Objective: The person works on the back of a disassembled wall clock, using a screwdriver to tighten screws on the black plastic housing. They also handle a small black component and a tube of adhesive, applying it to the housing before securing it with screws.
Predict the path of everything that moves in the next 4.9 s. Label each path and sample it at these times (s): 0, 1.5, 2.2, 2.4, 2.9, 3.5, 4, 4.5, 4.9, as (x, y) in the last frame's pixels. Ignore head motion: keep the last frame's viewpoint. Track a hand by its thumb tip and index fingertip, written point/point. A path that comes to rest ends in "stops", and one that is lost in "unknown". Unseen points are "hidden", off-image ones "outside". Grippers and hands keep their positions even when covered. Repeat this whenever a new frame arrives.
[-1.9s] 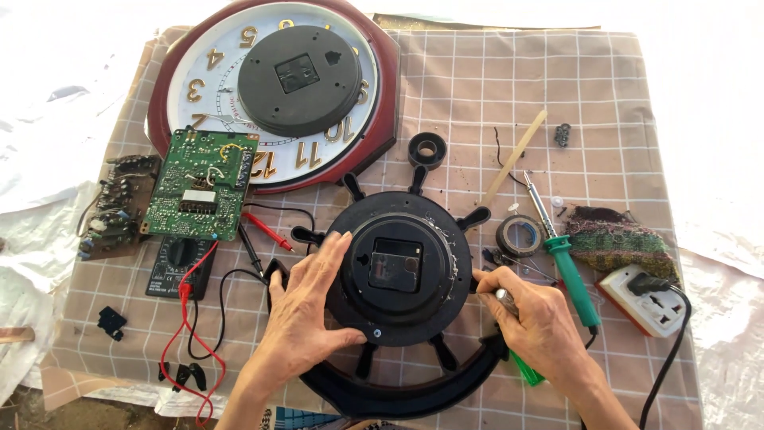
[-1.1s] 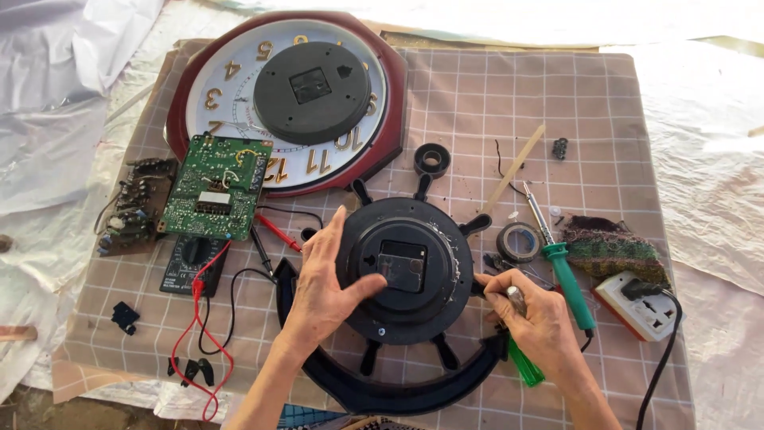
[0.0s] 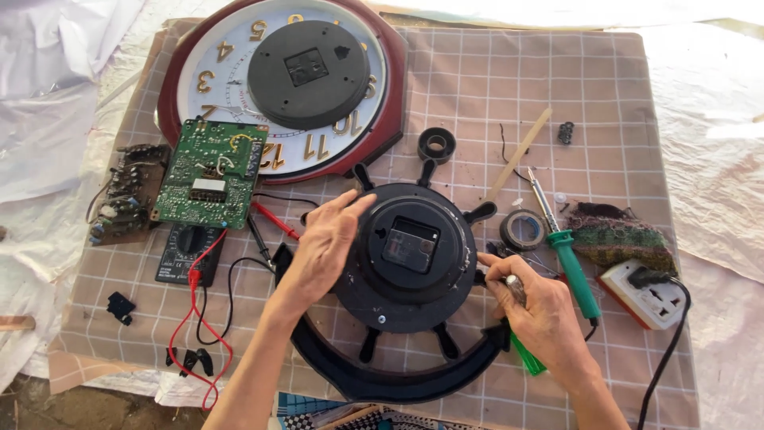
black ship-wheel clock housing: (406, 262) (403, 272) (419, 277) stops
clear and yellow screwdriver: (516, 289) (529, 265) (526, 260) (526, 261) (529, 261) (528, 266) (526, 261) (529, 261) (522, 265)
left hand: (347, 216)/(372, 195) (317, 327)/(310, 300) (357, 325)/(335, 280) (359, 324)/(338, 279) (362, 325)/(337, 278) (370, 333)/(334, 271) stops
right hand: (487, 284)/(495, 286) (499, 263)/(498, 265) (495, 250)/(498, 252) (496, 252)/(498, 251) (501, 254)/(503, 252) (501, 260)/(500, 261) (498, 254)/(502, 257) (499, 253)/(504, 256) (493, 256)/(498, 259)

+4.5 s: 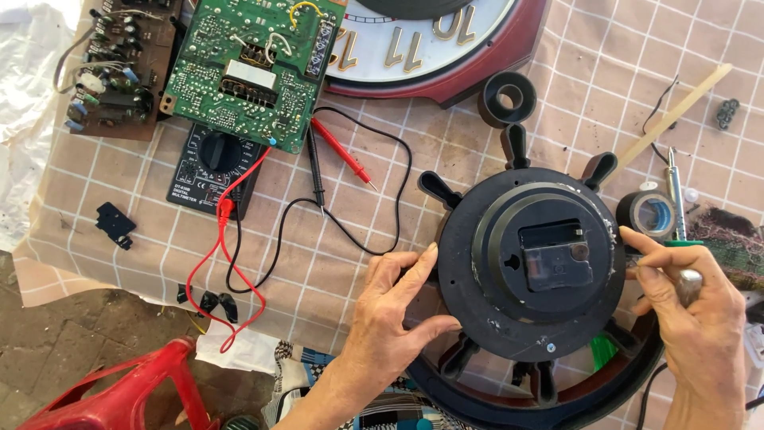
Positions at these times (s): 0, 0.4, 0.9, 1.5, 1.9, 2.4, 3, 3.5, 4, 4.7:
black ship-wheel clock housing: (534, 269) (535, 270) (533, 273) (530, 279) (519, 283) stops
clear and yellow screwdriver: (689, 287) (680, 290) (677, 290) (698, 315) (481, 301) (464, 289) (463, 281) (455, 276) (527, 342) (497, 319)
right hand: (640, 263)/(645, 268) (634, 265)/(640, 271) (631, 267)/(635, 273) (633, 282)/(639, 275) (463, 300)/(458, 298) (455, 295)/(444, 290) (452, 290)/(445, 286) (444, 287)/(447, 277) (517, 358)/(514, 306) (506, 330)/(509, 305)

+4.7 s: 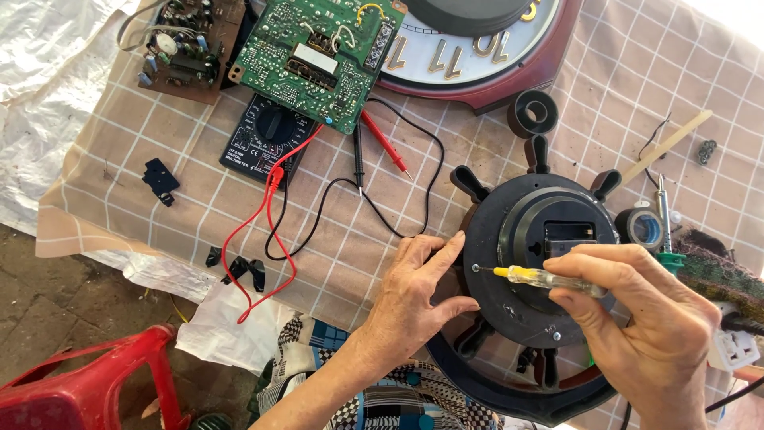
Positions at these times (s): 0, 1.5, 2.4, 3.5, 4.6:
black ship-wheel clock housing: (543, 264) (544, 266) (546, 267) (544, 270) (567, 276)
clear and yellow screwdriver: (543, 278) (537, 285) (555, 279) (491, 272) (688, 336)
small silver screw: (475, 268) (475, 268) (476, 267) hidden (625, 302)
left hand: (475, 305)/(461, 232) (475, 305)/(460, 231) (478, 306)/(462, 233) (472, 305)/(461, 232) (483, 278)/(470, 228)
right hand: (552, 286)/(555, 267) (530, 298)/(548, 280) (564, 274)/(581, 292) (487, 270)/(493, 268) (641, 316)/(645, 319)

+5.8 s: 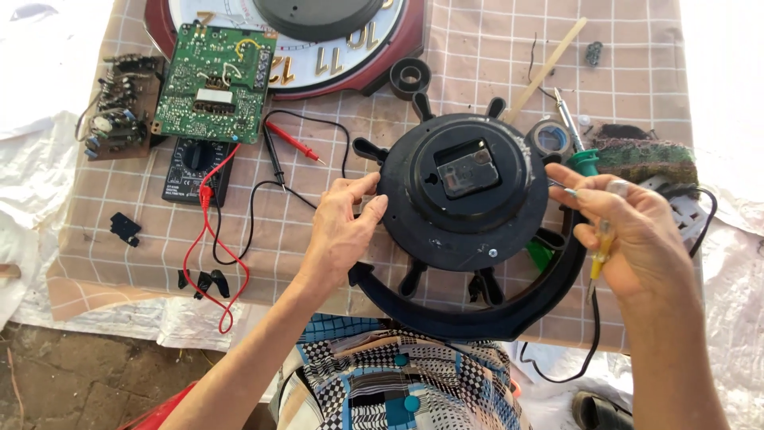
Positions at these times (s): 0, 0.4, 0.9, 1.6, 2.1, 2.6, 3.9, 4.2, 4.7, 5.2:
clear and yellow screwdriver: (604, 236) (595, 242) (610, 237) (604, 248) (599, 250) (595, 255) (584, 241) (583, 246) (594, 242) (583, 249)
small silver screw: (569, 191) (560, 201) (580, 188) (577, 203) (576, 206) (569, 209) (542, 217) (544, 214) (559, 197) (548, 204)
left hand: (381, 200)/(377, 173) (381, 191)/(386, 177) (384, 176)/(380, 157) (392, 171)/(398, 149) (391, 172)/(397, 150) (394, 177)/(396, 159) (389, 180)/(390, 157) (389, 182)/(390, 157) (388, 168)/(388, 154) (386, 172)/(387, 157)
right hand: (573, 196)/(585, 194) (562, 204)/(570, 205) (587, 190)/(598, 192) (583, 209)/(590, 208) (582, 211)/(588, 212) (577, 213)/(581, 211) (550, 216)/(555, 225) (551, 215)/(559, 222) (566, 200)/(574, 202) (555, 208)/(564, 208)

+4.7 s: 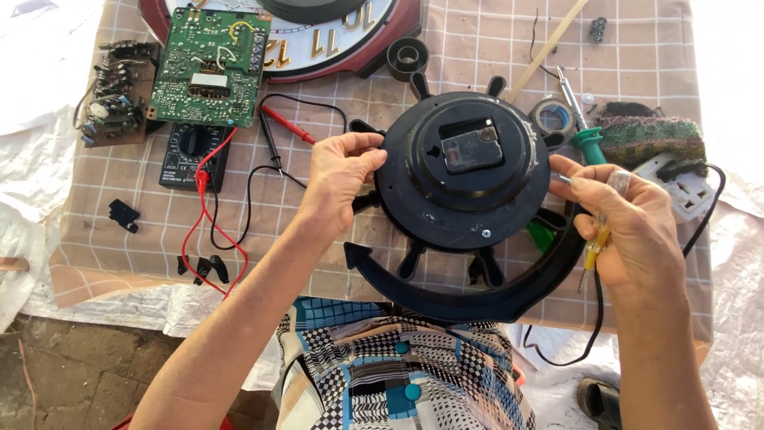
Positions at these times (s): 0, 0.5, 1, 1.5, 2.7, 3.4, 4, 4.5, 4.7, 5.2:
clear and yellow screwdriver: (600, 227) (589, 234) (586, 236) (592, 205) (422, 177) (419, 134) (374, 164) (372, 163) (370, 162) (366, 178)
small silver screw: (563, 180) (552, 188) (544, 196) (540, 187) hidden (361, 187) (361, 187) (361, 187) (360, 187) hidden
left hand: (387, 155)/(387, 141) (385, 159)/(386, 144) (382, 161)/(384, 144) (380, 167)/(378, 150) (323, 160)/(330, 157) (333, 168)/(335, 158) (333, 169)/(335, 159) (333, 170)/(336, 159) (333, 170)/(336, 160) (383, 186)/(367, 169)
right hand: (570, 184)/(579, 185) (560, 193)/(569, 192) (552, 201)/(561, 200) (546, 191)/(547, 193) (375, 188)/(373, 176) (418, 107)/(423, 118) (362, 164)/(382, 163) (359, 160)/(382, 159) (358, 158)/(379, 159) (330, 176)/(356, 173)

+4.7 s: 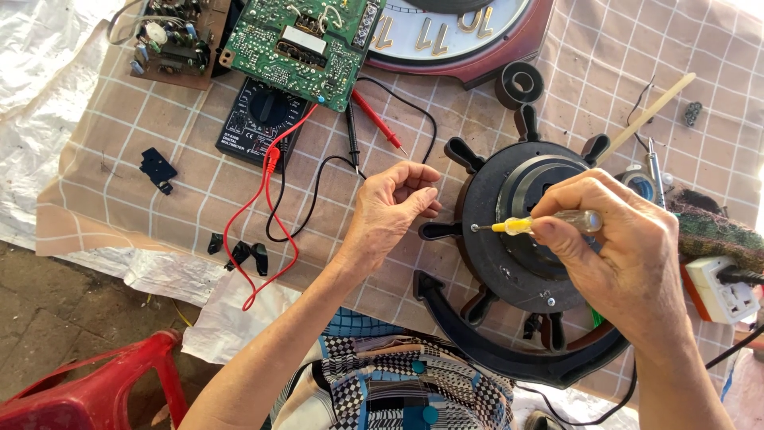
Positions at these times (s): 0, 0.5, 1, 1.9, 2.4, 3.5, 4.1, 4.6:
black ship-wheel clock housing: (540, 232) (540, 232) (540, 232) (540, 232) (540, 232) (540, 232) (541, 246) (523, 240)
clear and yellow screwdriver: (537, 225) (531, 242) (561, 221) (546, 225) (561, 244) (557, 244) (593, 251) (718, 296)
small silver screw: (474, 227) hidden hidden hidden hidden hidden hidden (502, 236)
left hand: (435, 193)/(441, 182) (525, 246)/(517, 224) (543, 246)/(547, 227) (538, 235)/(528, 236) (530, 249)/(559, 253) (537, 248)/(524, 239) (546, 245)/(536, 228) (538, 340)/(544, 315)
right hand: (533, 220)/(541, 220) (487, 227)/(514, 230) (558, 225)/(564, 210) (533, 226)/(584, 244) (558, 240)/(595, 270) (597, 256)/(585, 242) (588, 243)/(585, 247) outside

